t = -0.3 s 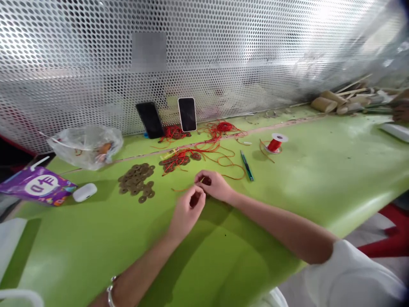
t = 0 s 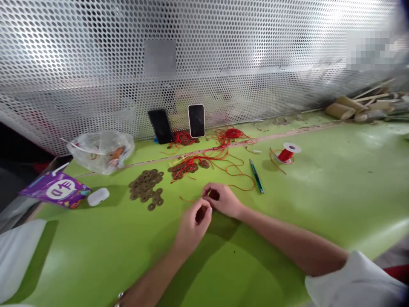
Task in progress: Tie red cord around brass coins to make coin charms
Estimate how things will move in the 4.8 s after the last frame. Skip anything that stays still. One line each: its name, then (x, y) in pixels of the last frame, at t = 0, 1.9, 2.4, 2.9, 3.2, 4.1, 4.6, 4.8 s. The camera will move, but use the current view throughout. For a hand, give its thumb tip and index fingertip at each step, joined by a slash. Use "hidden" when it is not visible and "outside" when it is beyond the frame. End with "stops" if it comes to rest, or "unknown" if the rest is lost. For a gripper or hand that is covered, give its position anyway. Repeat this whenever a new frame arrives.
brass coin charm with red cord: (205, 201) hidden (211, 202) (215, 201) (219, 215) (222, 230) (221, 222) (216, 222)

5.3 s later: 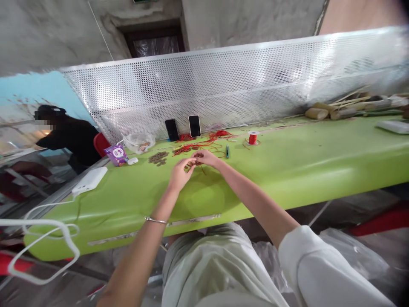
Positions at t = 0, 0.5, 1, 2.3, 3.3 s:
left hand: (194, 166)/(195, 161) (175, 159)/(178, 153) (194, 167)/(194, 167) (183, 159)/(183, 158) (190, 161)/(192, 163)

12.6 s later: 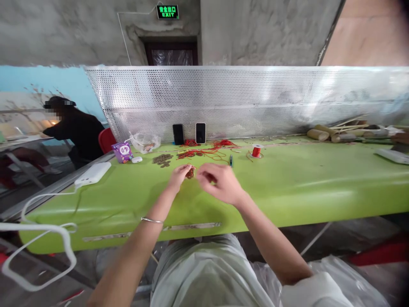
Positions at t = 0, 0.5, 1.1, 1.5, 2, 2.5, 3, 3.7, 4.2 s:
brass coin charm with red cord: (190, 173) (191, 173) (196, 173) stops
left hand: (191, 165)/(193, 166) (195, 164)/(195, 169) (203, 174)/(201, 173) (202, 173)/(200, 172) (203, 173)/(201, 173) (203, 178)/(204, 177) (204, 178)/(205, 178) (204, 172)/(201, 173) (203, 172)/(200, 171)
right hand: (196, 182)/(196, 177) (200, 179)/(199, 179) (206, 169)/(201, 168) (201, 176)/(201, 166) (203, 179)/(201, 168) (204, 176)/(202, 175) (209, 166)/(209, 167) (202, 176)/(203, 174) (205, 173)/(203, 175)

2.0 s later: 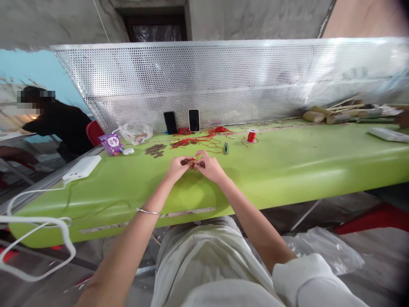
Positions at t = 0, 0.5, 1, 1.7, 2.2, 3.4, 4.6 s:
right hand: (197, 166)/(194, 156) (197, 164)/(195, 163) (202, 153)/(202, 154) (195, 163)/(196, 162) (198, 161)/(197, 162) (205, 157)/(203, 158) (198, 161)/(195, 161)

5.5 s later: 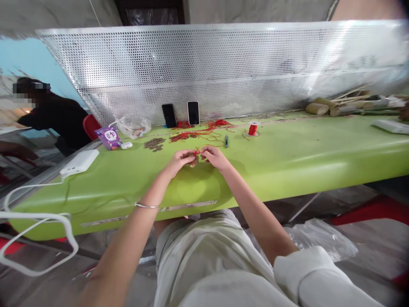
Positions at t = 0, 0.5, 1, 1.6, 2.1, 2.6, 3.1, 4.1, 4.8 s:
brass coin charm with red cord: (194, 159) (192, 157) (193, 158) (177, 149) (195, 156) stops
left hand: (197, 158)/(198, 154) (195, 156)/(195, 152) (196, 156)/(195, 153) (183, 147)/(185, 146) (195, 154)/(199, 150) (194, 156)/(201, 150) (197, 156)/(202, 149) (193, 153)/(193, 156) (194, 152)/(194, 156)
right hand: (202, 153)/(200, 154) (203, 151)/(201, 150) (197, 155)/(198, 155) (197, 155)/(195, 155) (198, 155)/(192, 155) (196, 154)/(194, 156) (198, 152)/(196, 155) (199, 155)/(198, 151) (199, 155)/(197, 151)

